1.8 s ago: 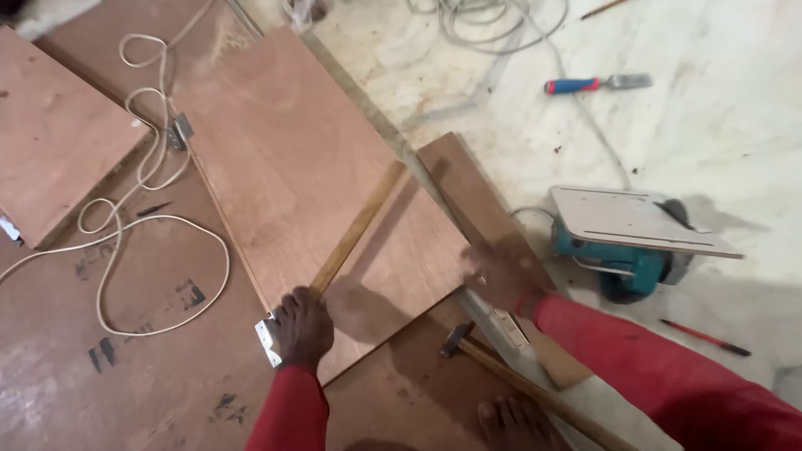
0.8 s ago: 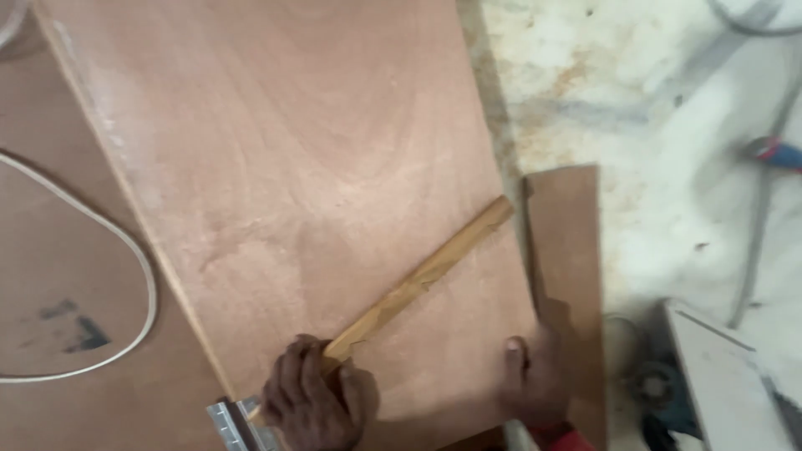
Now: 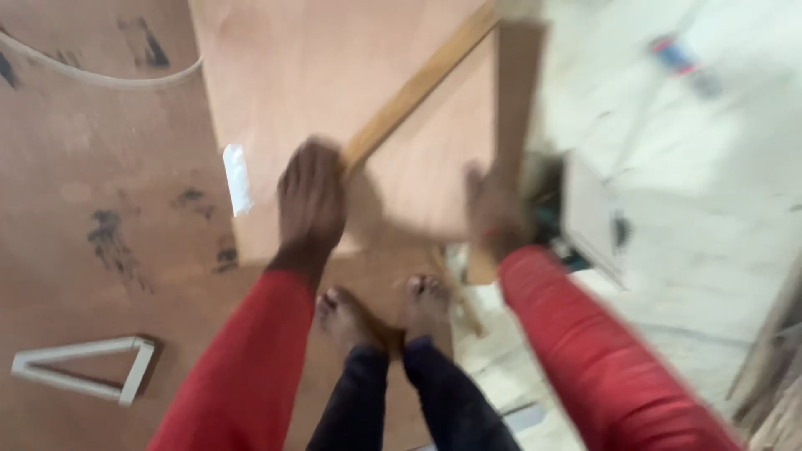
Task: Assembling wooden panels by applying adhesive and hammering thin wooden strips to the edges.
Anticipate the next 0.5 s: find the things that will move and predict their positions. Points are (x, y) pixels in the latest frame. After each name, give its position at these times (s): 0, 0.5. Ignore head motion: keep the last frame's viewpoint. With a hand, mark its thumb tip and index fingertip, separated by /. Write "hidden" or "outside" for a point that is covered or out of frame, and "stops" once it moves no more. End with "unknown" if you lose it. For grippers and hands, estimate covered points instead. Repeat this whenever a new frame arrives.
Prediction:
hinged plywood panel: (351, 100) (362, 30)
left hand: (347, 191)/(337, 164) (298, 171)/(285, 142)
right hand: (477, 183)/(506, 175) (494, 142)/(509, 149)

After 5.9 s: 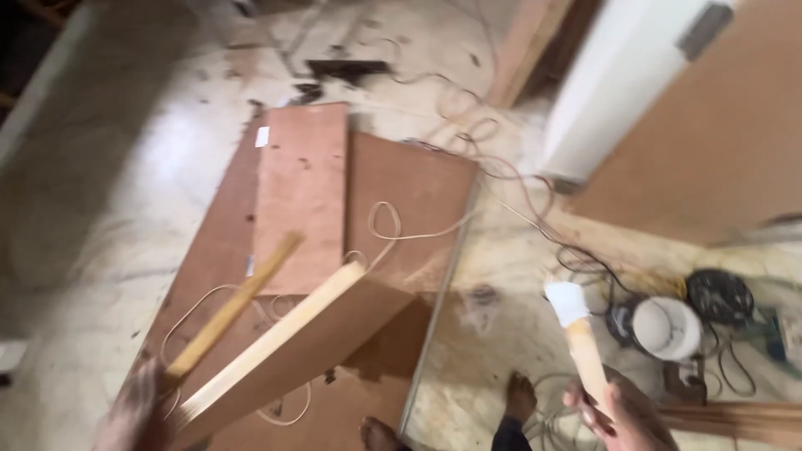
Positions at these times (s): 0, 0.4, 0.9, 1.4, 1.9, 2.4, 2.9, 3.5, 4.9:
hinged plywood panel: (307, 345) (310, 377) (301, 379) (304, 368) (307, 359) (310, 358) (316, 346) (325, 346) (316, 349)
thin yellow wooden strip: (215, 328) (207, 377) (206, 378) (204, 364) (206, 362) (210, 359) (218, 344) (224, 343) (217, 357)
wooden glue spreader stick: (585, 355) (429, 316) (387, 354) (380, 369) (429, 315) (433, 288) (438, 288) (430, 299) (364, 340)
left hand: (185, 400)/(181, 372) (176, 398)/(178, 404) (176, 402)/(177, 406) (177, 391)/(176, 392) (177, 391)/(175, 393) (180, 388)/(177, 389) (185, 384)/(182, 383) (189, 386)/(179, 388) (182, 393)/(175, 389)
right hand: (615, 393)/(578, 371) (443, 363)/(442, 329) (399, 394)/(405, 359) (395, 416)/(393, 376) (446, 354)/(448, 321) (446, 332)/(449, 297) (458, 340)/(448, 301) (453, 338)/(454, 298) (391, 382)/(380, 339)

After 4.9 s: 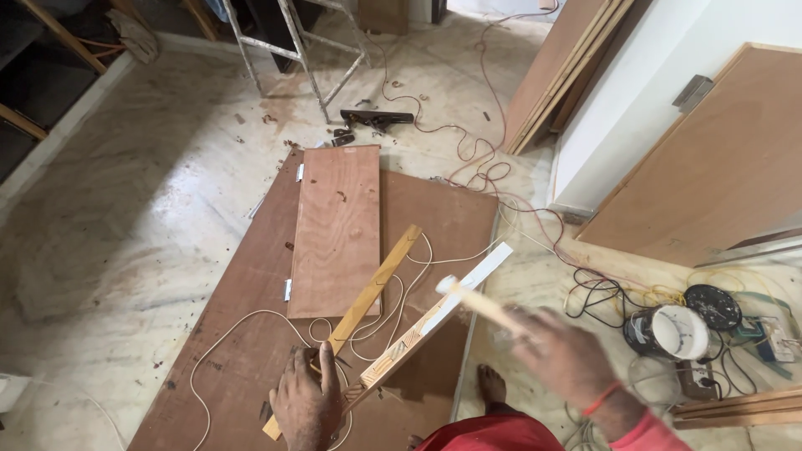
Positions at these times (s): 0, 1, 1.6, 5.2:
wooden glue spreader stick: (482, 306) (484, 344) (496, 297) (653, 348)
right hand: (509, 339)/(495, 306) (512, 375)/(505, 337) (518, 339)/(515, 308) (663, 361)/(659, 357)

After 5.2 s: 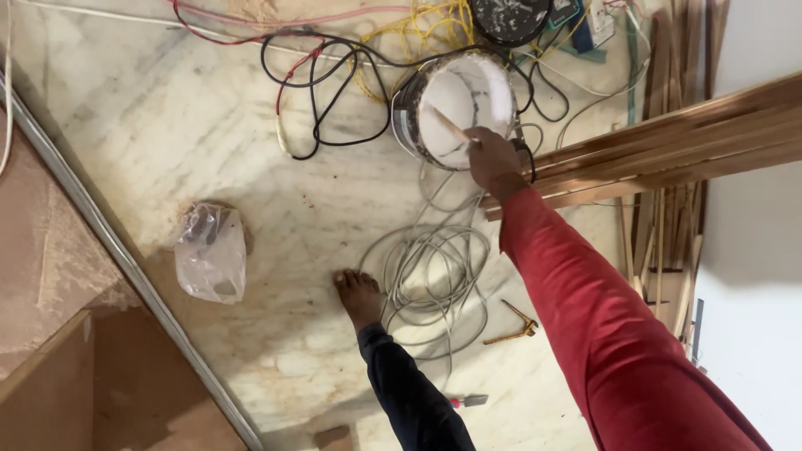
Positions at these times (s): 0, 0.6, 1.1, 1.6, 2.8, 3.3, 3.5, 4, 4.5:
wooden glue spreader stick: (451, 128) (528, 238) outside hidden outside hidden hidden outside outside
right hand: (470, 145)/(463, 136) (561, 288)/(522, 254) outside unknown

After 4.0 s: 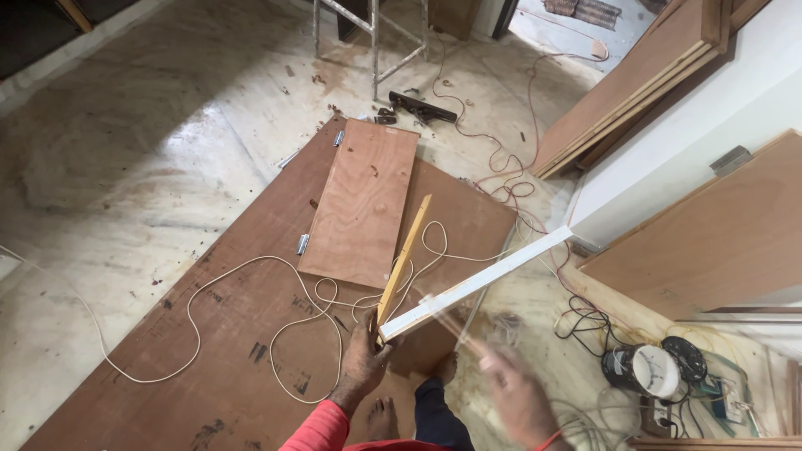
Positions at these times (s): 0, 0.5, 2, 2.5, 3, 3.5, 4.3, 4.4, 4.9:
wooden glue spreader stick: (456, 331) (431, 322) (486, 326) (476, 321) (457, 336) (413, 348) (430, 359) (479, 324) (484, 341)
right hand: (491, 357)/(488, 338) (474, 350)/(471, 329) (501, 361)/(497, 333) (494, 364)/(485, 324) (481, 372)/(474, 341) (450, 385)/(440, 345) (470, 398)/(459, 364) (494, 367)/(490, 336) (506, 376)/(505, 344)

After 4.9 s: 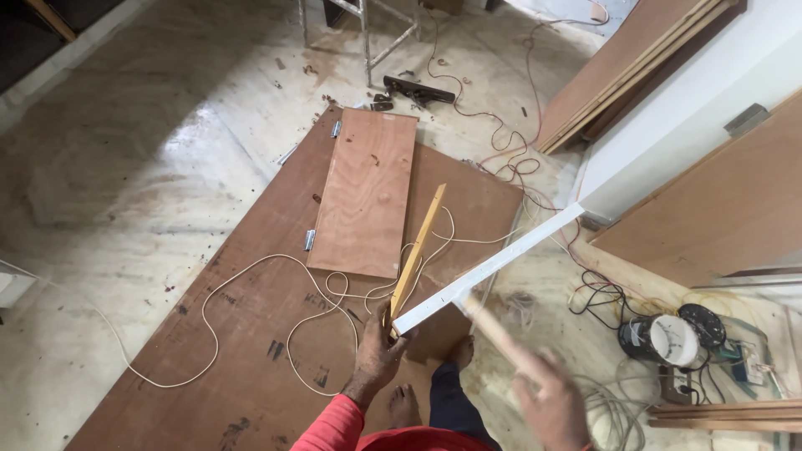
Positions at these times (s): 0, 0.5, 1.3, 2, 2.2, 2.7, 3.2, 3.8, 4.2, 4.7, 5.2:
wooden glue spreader stick: (499, 335) (501, 316) (442, 356) (481, 338) (497, 331) (489, 332) (481, 336) (449, 351) (445, 334) (418, 364) (432, 355)
right hand: (523, 369)/(521, 336) (521, 361)/(509, 323) (483, 387)/(467, 344) (497, 377)/(494, 337) (506, 369)/(510, 333) (524, 376)/(500, 347) (503, 369)/(497, 342) (477, 377)/(473, 350) (469, 368)/(465, 334) (453, 388)/(447, 359) (452, 391)/(449, 354)

